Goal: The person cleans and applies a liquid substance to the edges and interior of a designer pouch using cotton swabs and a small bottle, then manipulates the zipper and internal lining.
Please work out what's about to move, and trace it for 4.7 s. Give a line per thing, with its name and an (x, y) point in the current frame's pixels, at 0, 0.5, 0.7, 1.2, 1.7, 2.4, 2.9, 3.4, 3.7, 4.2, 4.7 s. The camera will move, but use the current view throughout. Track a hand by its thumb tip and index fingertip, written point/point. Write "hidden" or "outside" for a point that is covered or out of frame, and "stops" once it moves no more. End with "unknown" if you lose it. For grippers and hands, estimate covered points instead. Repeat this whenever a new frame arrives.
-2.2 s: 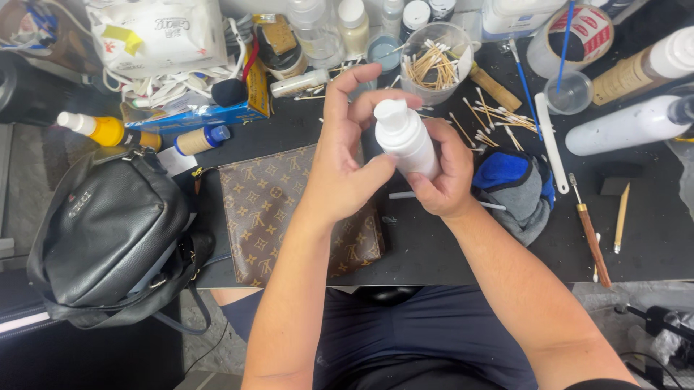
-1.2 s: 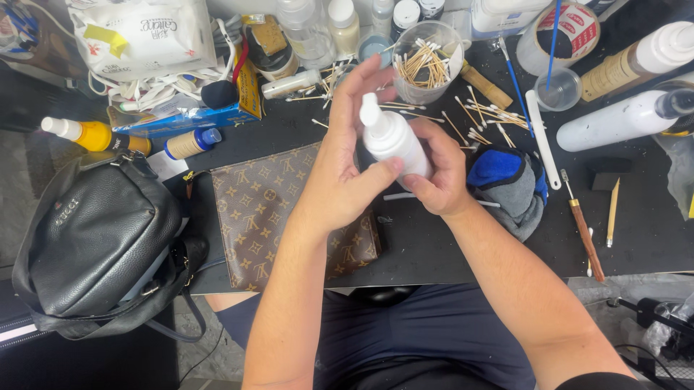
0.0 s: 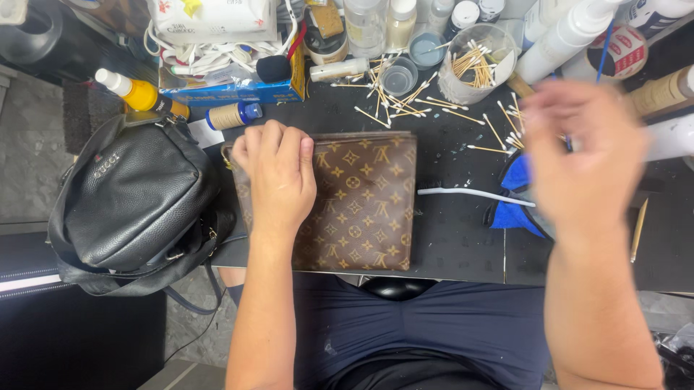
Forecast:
brown monogram pouch: (331, 203) (300, 182) (307, 183) (301, 200) (292, 236) (372, 184) (354, 216) (295, 216) (288, 221) (275, 222) (280, 221)
white toothbrush with black bristles: (475, 192) (475, 192) (475, 192) (475, 192) (475, 192) (475, 192) (475, 192) (475, 192) (475, 192) (459, 194) (421, 93)
left hand: (310, 139)/(307, 143) (364, 246)/(343, 223) (416, 266)/(346, 222) (299, 268)/(249, 245) (313, 280)/(188, 261) (379, 304)/(313, 277) (310, 231)/(272, 181) (192, 197)/(204, 171) (179, 199)/(198, 172) (168, 202)/(190, 172) (177, 200)/(199, 172)
right hand: (530, 116)/(545, 94) (382, 245)/(379, 231) (393, 243)/(387, 226) (388, 267)/(392, 263) (400, 268)/(375, 255) (344, 223)/(332, 211) (350, 213)/(330, 215) (355, 197)/(332, 204) (366, 254)/(356, 233) (469, 199)/(474, 192) (424, 108)/(426, 95)

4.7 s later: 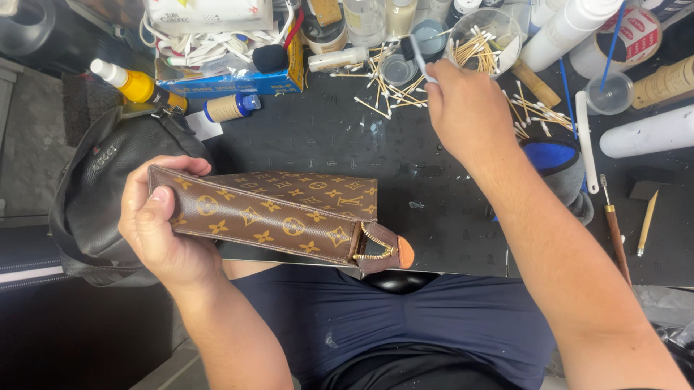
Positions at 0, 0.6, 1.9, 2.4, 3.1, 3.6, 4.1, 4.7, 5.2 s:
brown monogram pouch: (271, 217) (275, 215) (275, 207) (273, 208) (311, 215) (297, 219) (326, 236) (352, 239) (347, 246)
white toothbrush with black bristles: (425, 71) (414, 83) hidden hidden hidden hidden hidden hidden hidden
left hand: (160, 196)/(183, 165) (164, 190)/(186, 163) (152, 182)/(185, 159) (150, 186)/(185, 160) (195, 187)/(224, 166) (177, 205)/(216, 167) (212, 205)/(252, 199) (241, 216)/(282, 180) (281, 184)/(278, 183)
right hand: (429, 88)/(432, 74) (425, 96)/(419, 85) (394, 239)/(389, 224) (396, 245)/(400, 229) (361, 232)/(351, 216) (390, 243)/(390, 234) (329, 249)/(324, 226) (355, 256)/(350, 231) (387, 254)/(382, 231)

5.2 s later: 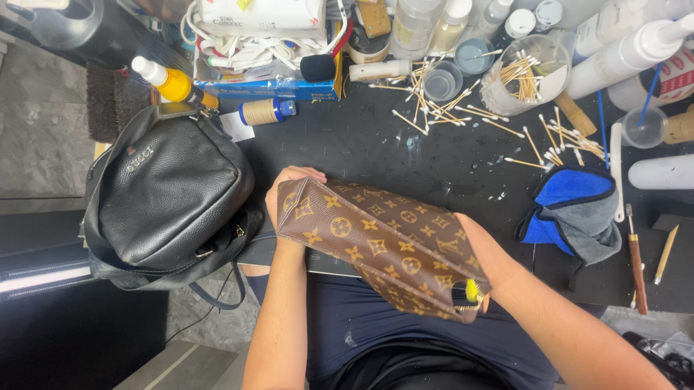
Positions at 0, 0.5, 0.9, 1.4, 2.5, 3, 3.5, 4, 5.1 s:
brown monogram pouch: (380, 244) (372, 227) (349, 206) (334, 217) (319, 223) (342, 212) (380, 224) (384, 253) (378, 210)
blue and grey microfiber cloth: (573, 214) (573, 214) (573, 214) (573, 214) (582, 200) (526, 259) hidden hidden (571, 219)
left hand: (319, 182)/(314, 180) (310, 179)/(297, 166) (294, 181)/(284, 171) (297, 184)/(289, 172) (295, 189)/(301, 190) (292, 184)/(281, 173) (304, 186)/(295, 167) (317, 187)/(310, 176) (296, 206)/(301, 229)
right hand: (418, 253)/(412, 231) (399, 264)/(393, 243) (391, 255)/(385, 235) (429, 262)/(427, 250) (586, 204)/(584, 193) (539, 262)/(526, 239) (388, 255)/(379, 246) (400, 262)/(394, 259) (579, 226)/(592, 193)

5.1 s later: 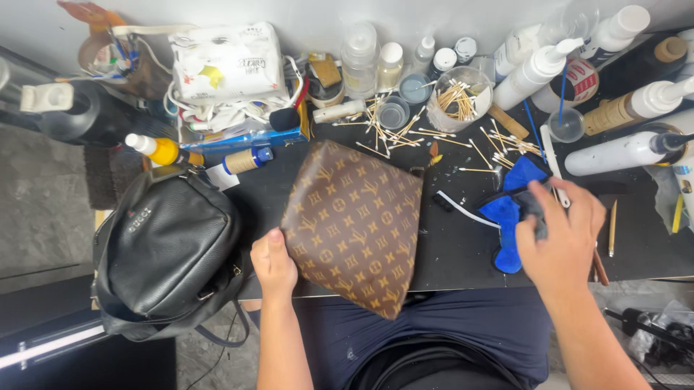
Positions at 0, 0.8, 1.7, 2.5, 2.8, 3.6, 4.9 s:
brown monogram pouch: (352, 225) (292, 261) (256, 202) (288, 241) (294, 231) (315, 220) (301, 213)
white toothbrush with black bristles: (466, 212) (466, 212) (466, 212) (466, 212) (466, 212) (466, 212) (435, 203)
blue and grey microfiber cloth: (518, 211) (462, 194) stops
left hand: (275, 231)/(283, 252) (153, 291)/(205, 222) (308, 252)/(281, 257) (355, 273)/(336, 262) (261, 221)/(211, 196) (222, 256)/(214, 175) (225, 186)/(222, 167)
right hand: (527, 217)/(531, 187) (366, 232)/(360, 205) (362, 218)/(380, 222) (316, 230)/(306, 226) (320, 221)/(312, 213) (327, 223)/(315, 215) (440, 213)/(443, 207)

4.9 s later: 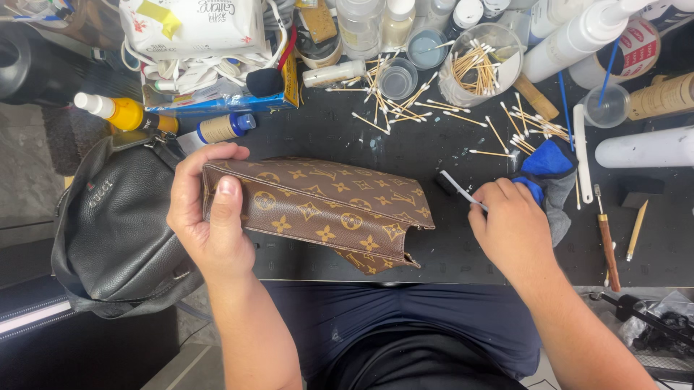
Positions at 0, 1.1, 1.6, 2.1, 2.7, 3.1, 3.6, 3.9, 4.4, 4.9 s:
white toothbrush with black bristles: (473, 199) (412, 98) (458, 220) (404, 245) hidden hidden hidden hidden hidden hidden
left hand: (232, 180)/(228, 155) (227, 183)/(226, 160) (219, 182)/(219, 160) (221, 179)/(225, 159) (213, 176)/(216, 156) (225, 178)/(225, 156) (232, 183)/(235, 160) (234, 182)/(232, 159) (231, 184)/(235, 161) (217, 180)/(229, 164)
right hand: (474, 208)/(478, 201) (425, 113)/(419, 100) (468, 231)/(453, 219) (411, 250)/(402, 242) (393, 242)/(386, 230) (337, 225)/(321, 212) (358, 186)/(339, 183) (357, 186)/(337, 185) (353, 182)/(326, 183) (370, 227)/(361, 214)

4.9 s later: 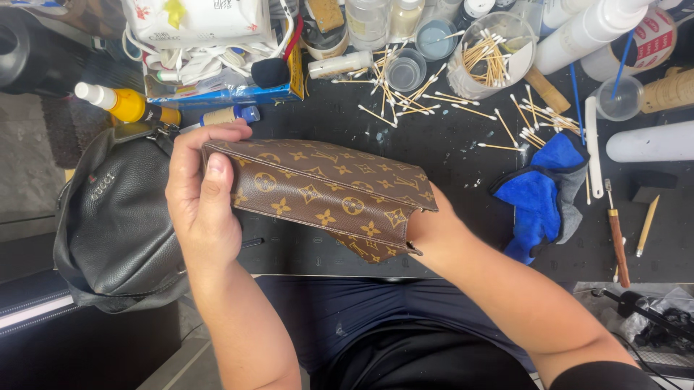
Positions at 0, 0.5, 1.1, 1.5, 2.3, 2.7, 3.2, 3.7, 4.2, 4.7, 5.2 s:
brown monogram pouch: (323, 195) (301, 202) (305, 200) (321, 197) (304, 197) (308, 195) (305, 196) (313, 196) (319, 204) (320, 205) (320, 198)
white toothbrush with black bristles: hidden hidden hidden hidden hidden (460, 150) (446, 145) stops
blue and grey microfiber cloth: (542, 195) (542, 195) (542, 195) (542, 195) (542, 195) (542, 195) (540, 204) (374, 278) hidden hidden hidden
left hand: (222, 157)/(234, 142) (194, 159)/(213, 142) (201, 160)/(217, 144) (220, 164)/(231, 145) (200, 165)/(220, 146) (204, 162)/(224, 144) (200, 165)/(220, 146) (211, 169)/(227, 149) (216, 181)/(227, 159) (217, 185)/(230, 153) (211, 212)/(221, 159)
right hand: (375, 214)/(366, 202) (410, 228)/(412, 224) (405, 227)/(400, 219) (335, 197)/(321, 198) (421, 235)/(417, 228) (463, 173)/(463, 146) (532, 219)/(538, 191) (362, 196)/(342, 188) (338, 196)/(322, 194) (315, 197)/(301, 195) (314, 211)/(303, 203)

